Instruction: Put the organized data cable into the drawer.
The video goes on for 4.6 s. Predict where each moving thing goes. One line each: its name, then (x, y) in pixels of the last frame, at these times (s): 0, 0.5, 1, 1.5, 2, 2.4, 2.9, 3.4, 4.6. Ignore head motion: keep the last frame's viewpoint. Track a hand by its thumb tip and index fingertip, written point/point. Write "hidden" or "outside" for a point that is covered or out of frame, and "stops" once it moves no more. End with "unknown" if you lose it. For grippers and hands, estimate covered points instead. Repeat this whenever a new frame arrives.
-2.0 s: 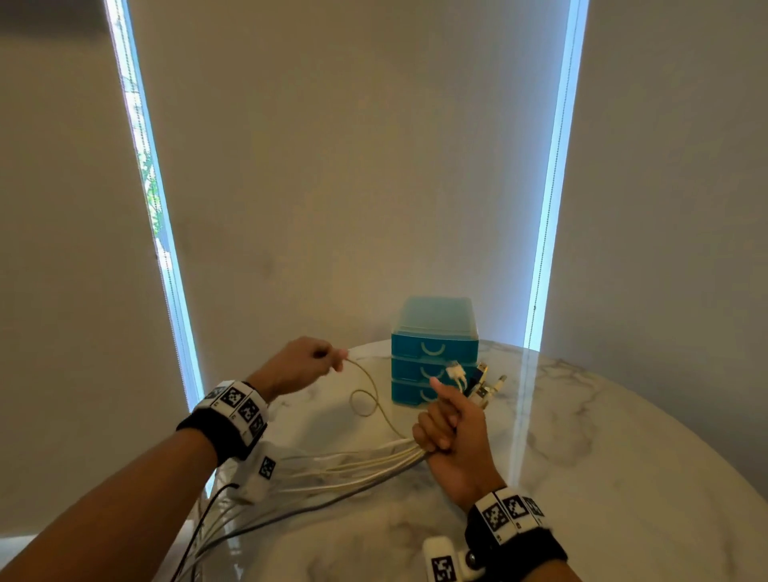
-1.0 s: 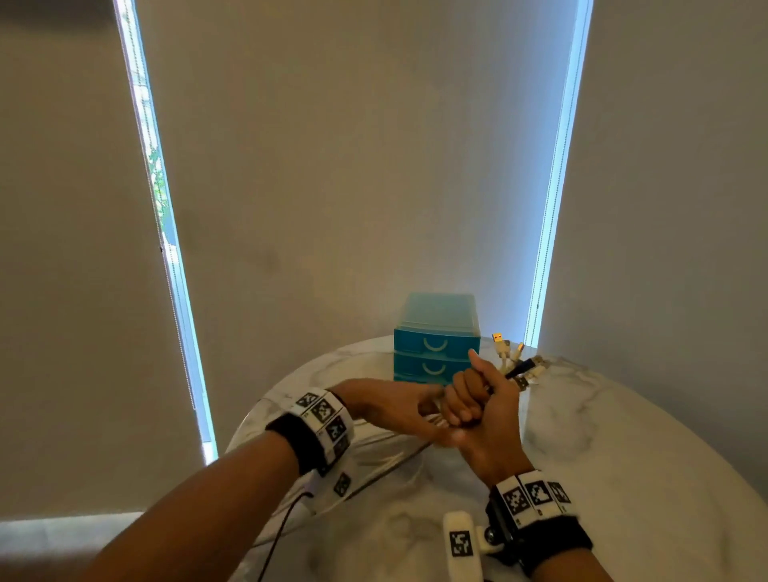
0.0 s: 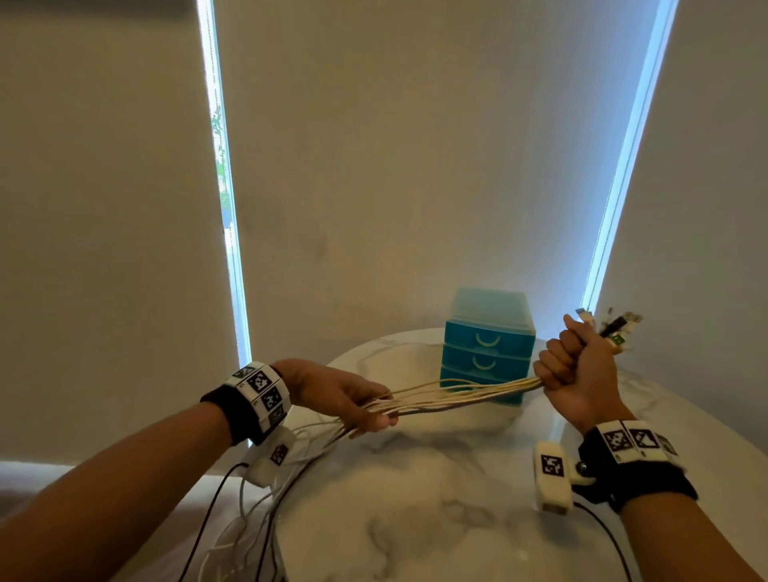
bundle of white and dark data cables: (444, 398) (450, 387) (435, 362) (456, 358) (479, 407) (480, 415) (485, 410) (492, 398) (490, 425)
left hand: (388, 423)/(391, 424) (412, 427)/(400, 399) (367, 400)/(329, 405) (348, 348)/(335, 342) (365, 369)/(367, 364) (385, 353)/(374, 335) (372, 318)/(360, 335) (353, 278)/(360, 297) (305, 264)/(322, 269)
right hand: (561, 319)/(582, 358) (562, 290)/(582, 327) (581, 285)/(597, 325) (651, 330)/(652, 372) (667, 380)/(662, 419) (666, 381)/(660, 423) (656, 393)/(653, 428) (662, 397)/(658, 433) (678, 409)/(672, 443)

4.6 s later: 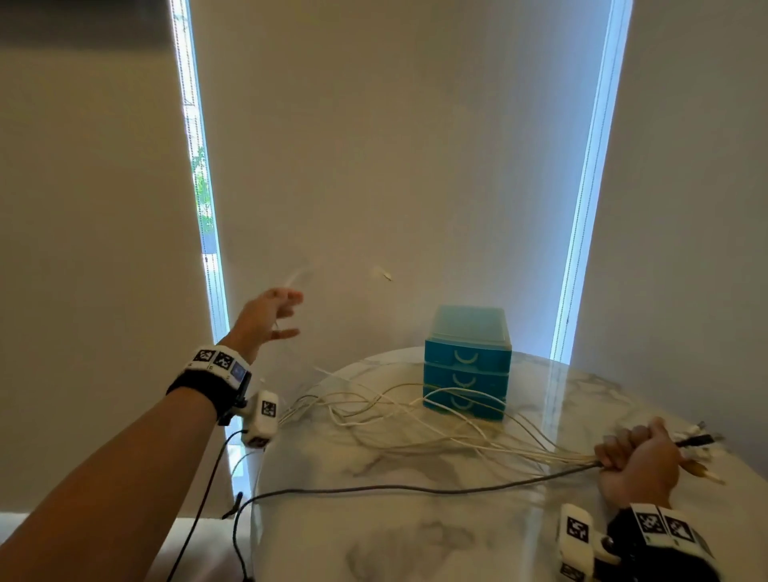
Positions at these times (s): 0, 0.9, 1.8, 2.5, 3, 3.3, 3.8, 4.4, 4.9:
bundle of white and dark data cables: (468, 442) (475, 438) (455, 439) (486, 414) (481, 397) (433, 379) (418, 406) (431, 428) (396, 428)
left hand: (283, 289)/(300, 293) (329, 339)/(356, 320) (276, 377)/(268, 375) (451, 432)/(442, 437) (473, 460)/(470, 451) (357, 402)/(343, 399) (302, 410)/(285, 392) (282, 394)/(275, 398) (552, 378)/(548, 411)
right hand: (647, 417)/(643, 450) (641, 405)/(639, 441) (620, 388)/(629, 433) (589, 358)/(591, 406) (553, 308)/(567, 353) (580, 312)/(584, 352) (580, 352)/(571, 389) (590, 386)/(579, 422) (503, 417)/(507, 432)

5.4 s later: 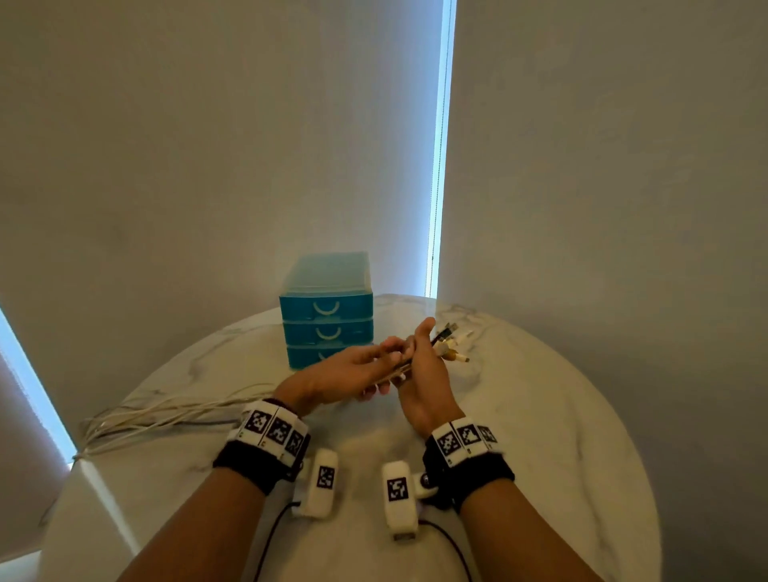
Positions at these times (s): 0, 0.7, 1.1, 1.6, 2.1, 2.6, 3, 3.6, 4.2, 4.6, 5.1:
bundle of white and dark data cables: (390, 374) (389, 381) (387, 387) (389, 389) (219, 415) (413, 369) (364, 333) (366, 358) (379, 320) (390, 311) (409, 336)
left hand: (400, 354)/(405, 371) (456, 337)/(448, 368) (449, 330)/(434, 349) (459, 316)/(456, 350) (472, 315)/(449, 333) (409, 334)/(397, 389) (340, 326)/(337, 324) (371, 320)/(344, 352) (334, 311)/(338, 348) (364, 313)/(367, 352) (386, 320)/(391, 357)
right hand: (428, 319)/(399, 353) (397, 358)/(397, 360) (399, 347)/(390, 357) (397, 341)/(392, 355) (412, 351)/(408, 362) (425, 335)/(431, 350) (450, 314)/(443, 326) (380, 315)/(370, 373) (420, 319)/(387, 333) (426, 318)/(382, 340) (397, 324)/(378, 348)

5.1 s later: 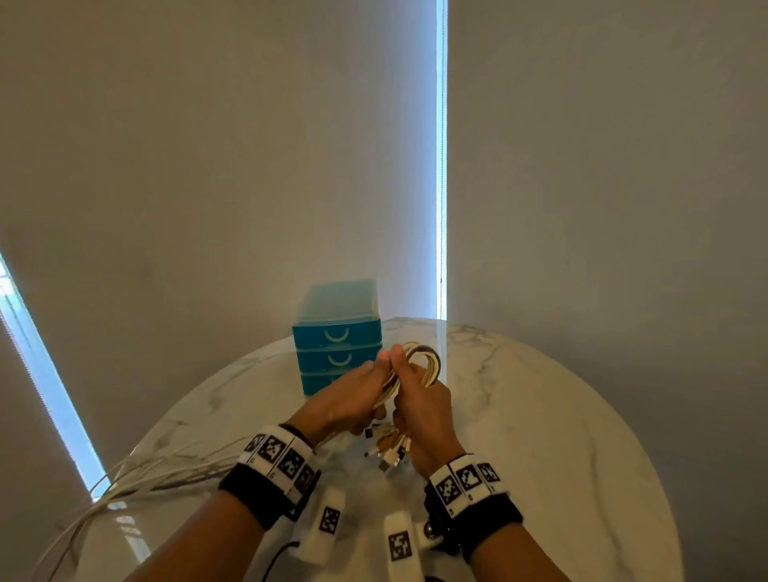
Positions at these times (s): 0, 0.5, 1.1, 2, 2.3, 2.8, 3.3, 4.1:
bundle of white and dark data cables: (414, 358) (419, 364) (430, 366) (431, 361) (427, 367) (424, 381) (431, 372) (426, 367)
left hand: (391, 343)/(399, 380) (425, 364)/(433, 341) (433, 347)/(443, 335) (438, 361)/(448, 314) (410, 402)/(391, 429) (393, 391)/(379, 402) (431, 365)/(462, 340) (440, 333)/(453, 324)
right hand: (401, 347)/(384, 371) (405, 367)/(395, 380) (385, 369)/(383, 390) (405, 364)/(394, 385) (410, 352)/(389, 383) (426, 354)/(408, 372) (403, 368)/(395, 388) (392, 380)/(390, 398)

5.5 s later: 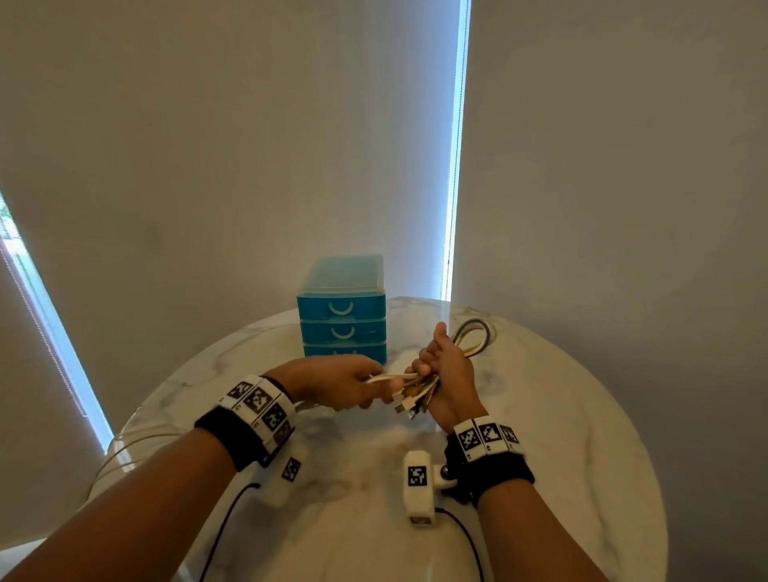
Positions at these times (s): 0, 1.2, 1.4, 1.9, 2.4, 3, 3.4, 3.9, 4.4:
bundle of white and dark data cables: (444, 360) (452, 338) (390, 381) (371, 393) (382, 387) (390, 367) (392, 369) (389, 370) (444, 343)
left hand: (401, 384)/(386, 399) (387, 350)/(363, 378) (394, 327)/(378, 359) (396, 333)/(372, 345) (388, 351)/(403, 329) (374, 344)/(374, 347) (375, 367)/(381, 360) (359, 333)/(361, 346) (414, 322)/(402, 352)
right hand: (439, 325)/(436, 357) (429, 308)/(431, 351) (386, 291)/(357, 335) (350, 416)/(355, 411) (372, 409)/(381, 399) (364, 350)/(358, 390) (372, 361)/(374, 402) (382, 331)/(362, 376) (452, 313)/(416, 355)

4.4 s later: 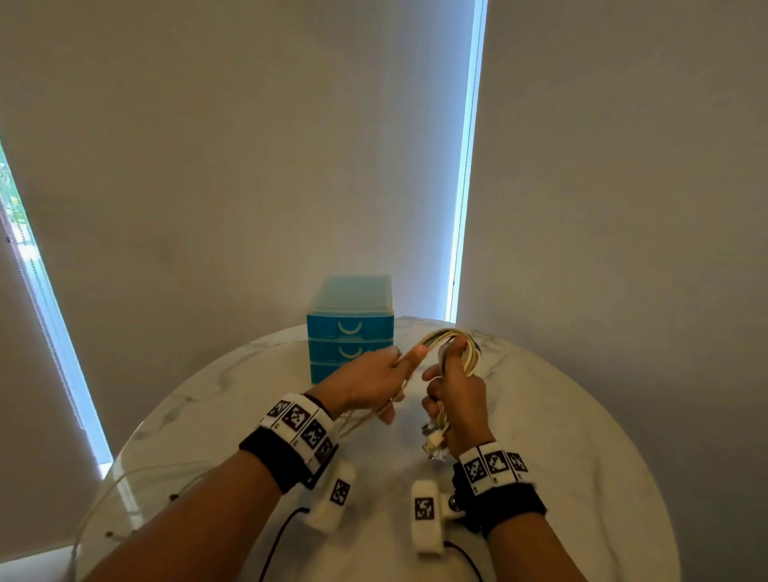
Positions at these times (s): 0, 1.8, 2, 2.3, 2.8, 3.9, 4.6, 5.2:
bundle of white and dark data cables: (454, 366) (445, 355) (443, 357) (444, 360) (481, 376) (471, 212) (473, 195) (426, 213)
left hand: (425, 344)/(411, 373) (444, 318)/(469, 317) (447, 318)/(472, 318) (450, 331)/(480, 326) (404, 403)/(405, 384) (336, 334)/(332, 379) (347, 367)/(352, 340) (360, 283)/(349, 245)

